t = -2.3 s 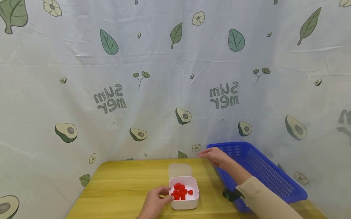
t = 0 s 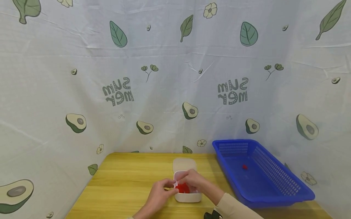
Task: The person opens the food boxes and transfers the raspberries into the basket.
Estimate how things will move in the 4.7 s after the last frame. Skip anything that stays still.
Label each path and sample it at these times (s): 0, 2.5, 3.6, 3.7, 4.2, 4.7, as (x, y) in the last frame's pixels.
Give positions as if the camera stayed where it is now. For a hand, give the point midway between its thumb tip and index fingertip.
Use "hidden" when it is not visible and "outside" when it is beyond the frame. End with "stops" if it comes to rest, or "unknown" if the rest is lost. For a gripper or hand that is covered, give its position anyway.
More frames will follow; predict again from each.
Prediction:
red raspberry: hidden hidden hidden (179, 182) (180, 178) (185, 171)

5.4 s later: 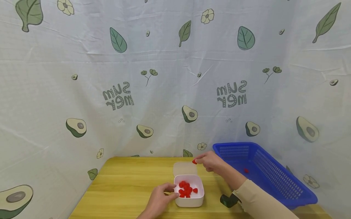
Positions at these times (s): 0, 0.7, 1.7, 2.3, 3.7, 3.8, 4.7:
red raspberry: (195, 162) (210, 151) (230, 149) (237, 155) (245, 174) stops
right hand: (201, 163) (217, 151) (238, 151) (250, 156) (259, 167) (258, 166) (237, 155)

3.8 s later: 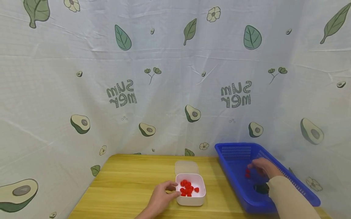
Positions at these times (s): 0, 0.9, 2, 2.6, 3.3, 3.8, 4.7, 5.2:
right hand: (261, 168) (240, 156) (211, 161) (200, 170) (190, 178) (188, 182) (188, 190) (187, 191)

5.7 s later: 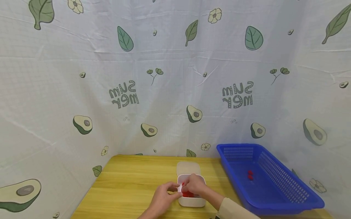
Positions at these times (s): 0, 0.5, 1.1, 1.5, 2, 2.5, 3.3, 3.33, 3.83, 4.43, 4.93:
red raspberry: hidden hidden hidden (183, 185) (186, 179) (193, 168) (215, 154) (216, 153) (231, 153) (242, 159) (246, 165)
right hand: (189, 192) (190, 191) (189, 189) (190, 186) (192, 180) (199, 169) (221, 155) (222, 155) (239, 155) (254, 160) (259, 165)

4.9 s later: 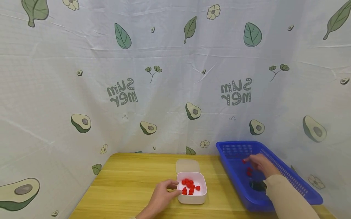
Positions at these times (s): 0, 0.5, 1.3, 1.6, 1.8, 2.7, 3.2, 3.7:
red raspberry: (245, 161) (246, 164) (242, 171) stops
right hand: (257, 162) (259, 164) (247, 157) (237, 156) (229, 155) (210, 168) (203, 176) (202, 182)

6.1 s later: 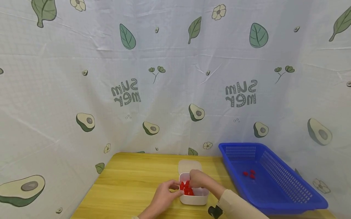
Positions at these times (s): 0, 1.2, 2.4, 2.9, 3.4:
red raspberry: hidden hidden (184, 181) (186, 177) (192, 169)

